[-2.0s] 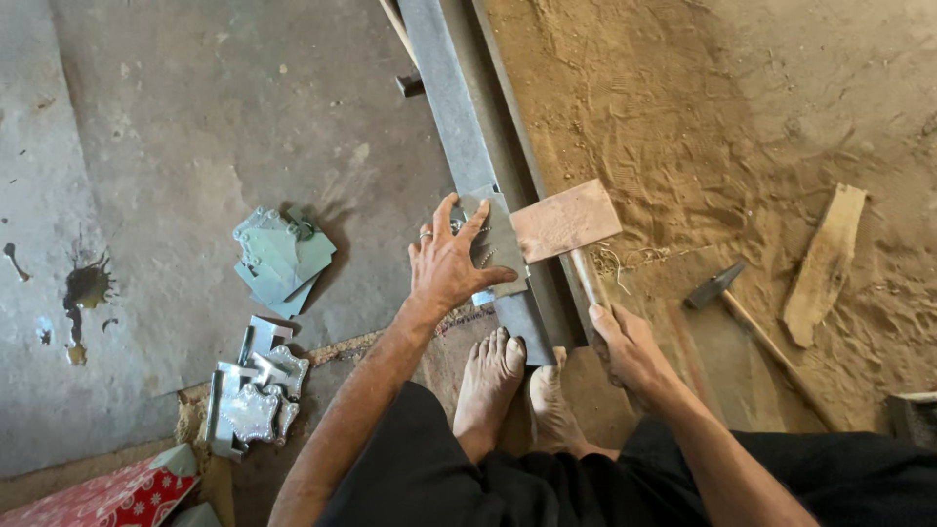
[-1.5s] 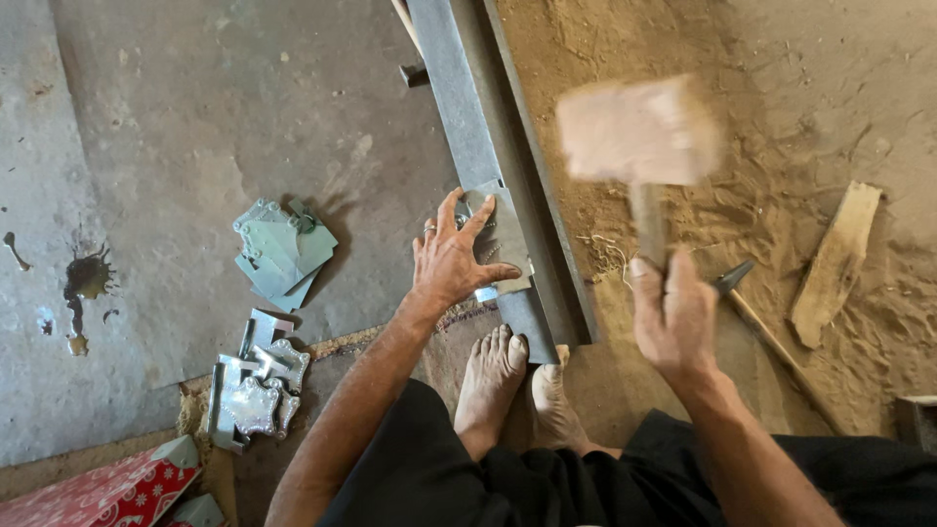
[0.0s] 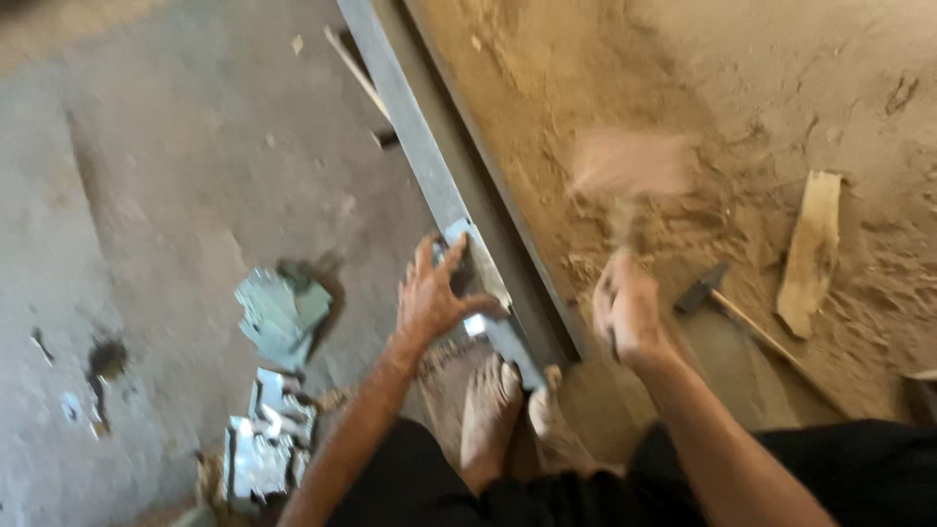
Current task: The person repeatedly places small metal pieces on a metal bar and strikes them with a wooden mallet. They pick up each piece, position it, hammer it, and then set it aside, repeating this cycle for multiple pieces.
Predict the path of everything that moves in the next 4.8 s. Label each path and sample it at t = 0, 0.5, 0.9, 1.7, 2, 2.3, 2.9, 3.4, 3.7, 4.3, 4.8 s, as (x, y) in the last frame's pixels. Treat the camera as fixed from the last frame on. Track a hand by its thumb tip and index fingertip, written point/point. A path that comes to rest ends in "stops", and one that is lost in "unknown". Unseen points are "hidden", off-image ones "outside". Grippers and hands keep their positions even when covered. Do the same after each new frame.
wooden mallet: (632, 162) (600, 194) (545, 222) (621, 260) (603, 226) (549, 273) (709, 218) (629, 194) (830, 116) (576, 258) (777, 66)
left hand: (496, 312)/(461, 235) (496, 303)/(461, 229) (497, 312)/(460, 233) (497, 303)/(459, 229) (495, 303)/(457, 229) (497, 302)/(456, 228) (495, 302)/(453, 226) (492, 304)/(454, 225) (490, 300)/(453, 227) (491, 300)/(454, 223) (493, 294)/(454, 218)
right hand: (612, 258)/(594, 274) (653, 255)/(629, 277) (609, 276)/(600, 287) (620, 351)/(627, 362) (632, 330)/(644, 339) (613, 357)/(618, 353) (610, 305)/(604, 314) (614, 273)/(612, 272) (649, 281)/(628, 302) (608, 351)/(614, 356) (685, 274)/(669, 287)

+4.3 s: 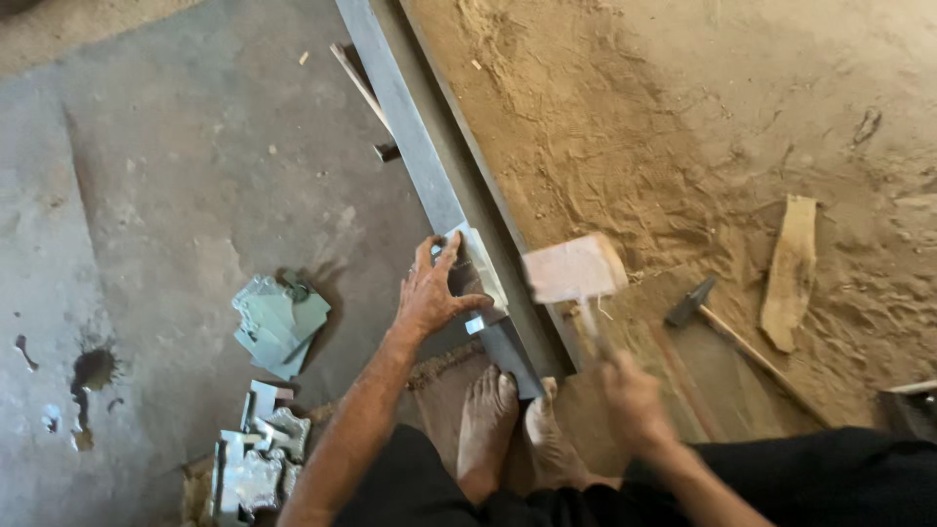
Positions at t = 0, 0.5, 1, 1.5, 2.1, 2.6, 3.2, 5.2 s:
wooden mallet: (574, 269) (763, 92) (804, 116) (561, 268) (825, 193) (553, 209) (519, 215) (639, 280)
left hand: (492, 308)/(457, 233) (494, 302)/(456, 229) (494, 299)/(457, 223) (493, 298)/(458, 220) (490, 298)/(457, 219) (490, 297)/(460, 218) (488, 297)/(457, 219) (287, 331)/(244, 288)
right hand: (605, 360)/(610, 365) (681, 281)/(665, 295) (647, 267)/(624, 274) (633, 317)/(624, 337) (684, 274)/(657, 300) (613, 263)/(600, 299) (605, 262)/(592, 280) (632, 344)/(646, 360)

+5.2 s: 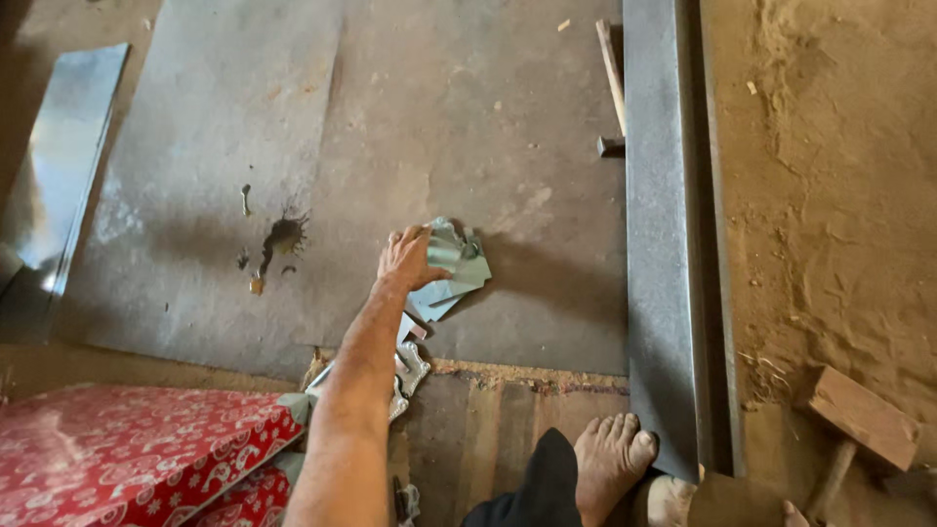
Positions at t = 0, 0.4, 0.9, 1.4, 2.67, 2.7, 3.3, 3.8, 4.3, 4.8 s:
wooden mallet: (864, 417) (864, 417) (864, 417) (864, 417) (793, 394) (779, 395) (761, 381) (830, 367) outside outside
greenish cut metal piece: (451, 258) (452, 302) (705, 372) (677, 330) (673, 340) stops
left hand: (452, 280)/(433, 224) (447, 305)/(436, 278) (660, 384)/(658, 381) (612, 349)/(642, 330) (682, 386)/(676, 293) stops
right hand: (809, 481)/(815, 507) (838, 481)/(851, 505) (771, 339)/(729, 342) (712, 355)/(706, 331) (802, 520)/outside (792, 524)/outside (791, 502)/(805, 509) (826, 498)/(818, 499) outside outside/(913, 435)

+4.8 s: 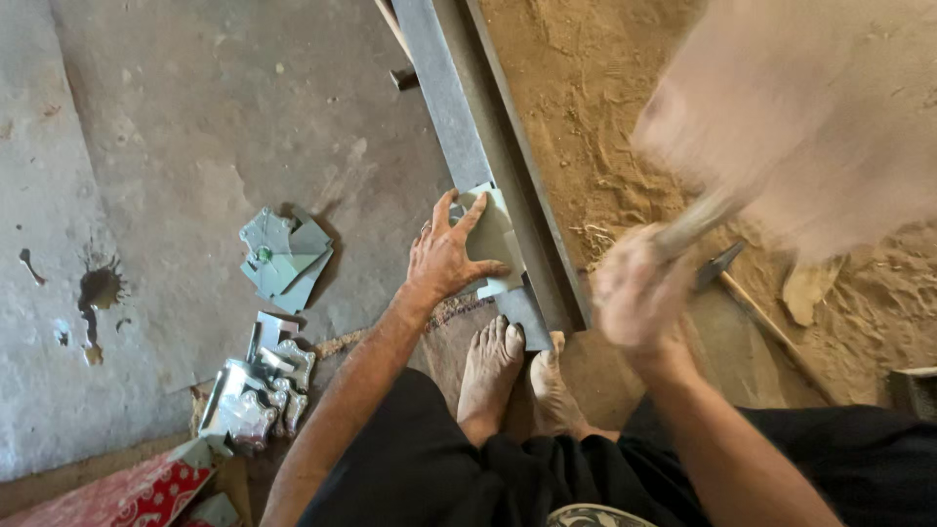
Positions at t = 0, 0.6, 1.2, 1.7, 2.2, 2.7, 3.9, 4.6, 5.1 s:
wooden mallet: (798, 124) (648, 138) (628, 227) (736, 195) (730, 175) (575, 180) (851, 124) (556, 170) (616, 131)
left hand: (505, 277)/(481, 195) (506, 277)/(482, 197) (512, 274)/(484, 190) (507, 271)/(483, 189) (505, 267)/(484, 184) (505, 271)/(480, 186) (509, 269)/(474, 183) stops
right hand: (647, 235)/(639, 248) (638, 276)/(638, 287) (647, 307)/(641, 335) (671, 304)/(651, 323) (641, 260)/(627, 281) (591, 278)/(588, 277) (720, 279)/(701, 296) (584, 249)/(599, 257) (614, 251)/(617, 263)

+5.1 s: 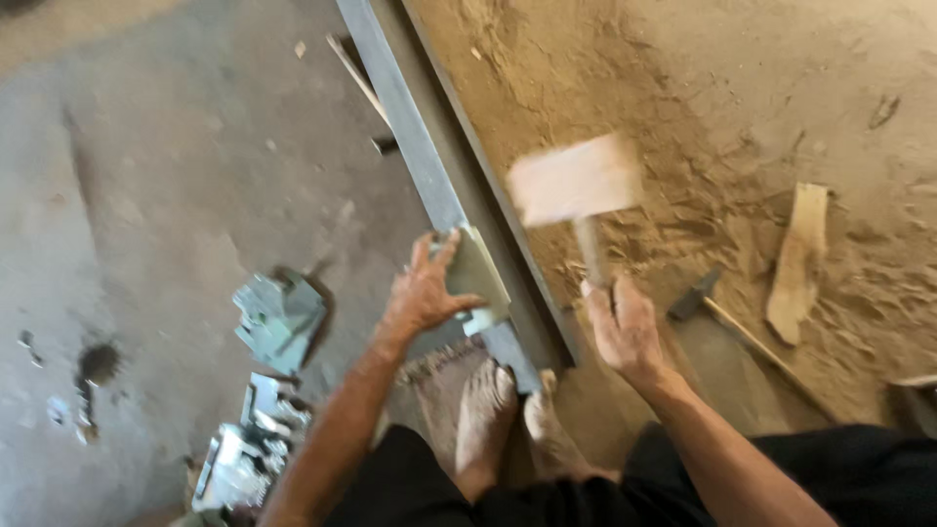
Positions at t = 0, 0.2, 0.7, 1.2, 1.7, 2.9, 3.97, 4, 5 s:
wooden mallet: (575, 180) (730, 220) (820, 255) (589, 222) (553, 168) (931, 145) (714, 211) (773, 198) (624, 152)
right hand: (589, 290)/(594, 301) (606, 299)/(602, 300) (672, 350)/(656, 348) (591, 310)/(585, 322) (576, 268)/(581, 289) (797, 317)/(752, 325) (668, 322)/(644, 346) (688, 320)/(657, 342) (617, 252)/(602, 276)

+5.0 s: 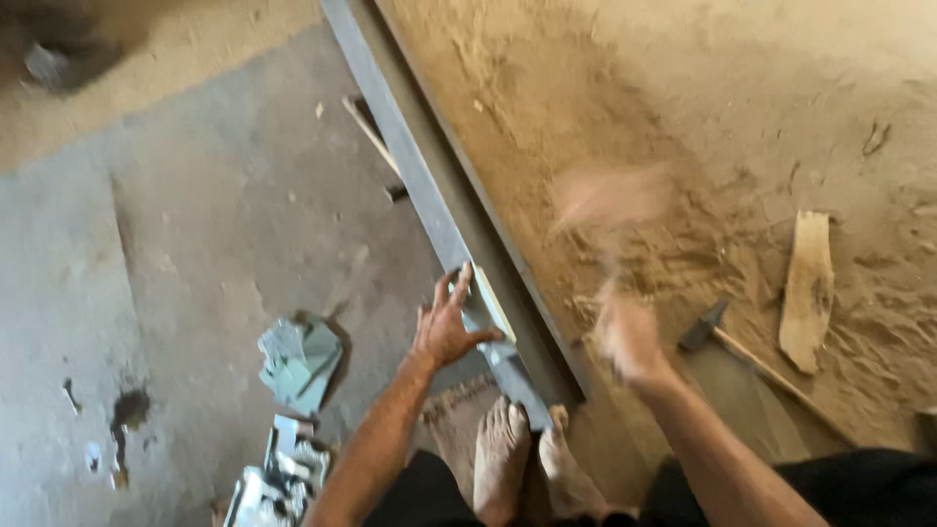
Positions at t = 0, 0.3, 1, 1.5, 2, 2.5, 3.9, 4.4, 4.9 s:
wooden mallet: (615, 196) (575, 211) (626, 258) (729, 247) (559, 250) (615, 313) stops
greenish cut metal piece: (485, 310) (484, 309) (483, 311) (484, 314) (480, 319) hidden outside stops
greenish cut metal piece: (297, 360) (297, 360) (297, 360) (297, 360) (297, 360) (297, 360) (327, 352) (497, 325) (485, 320)
left hand: (499, 341)/(463, 265) (500, 341)/(462, 263) (500, 340)/(460, 265) (502, 339)/(461, 264) (480, 332)/(425, 273) (288, 476)/(293, 468) (297, 373)/(310, 360) (474, 353)/(466, 354) (497, 348)/(473, 281)
right hand: (615, 289)/(603, 312) (594, 293)/(593, 314) (628, 359)/(628, 369) (640, 334)/(632, 363) (586, 343)/(581, 356) (608, 360)/(609, 379) (641, 353)/(660, 361) (525, 315)/(518, 314) (513, 325)/(509, 317)

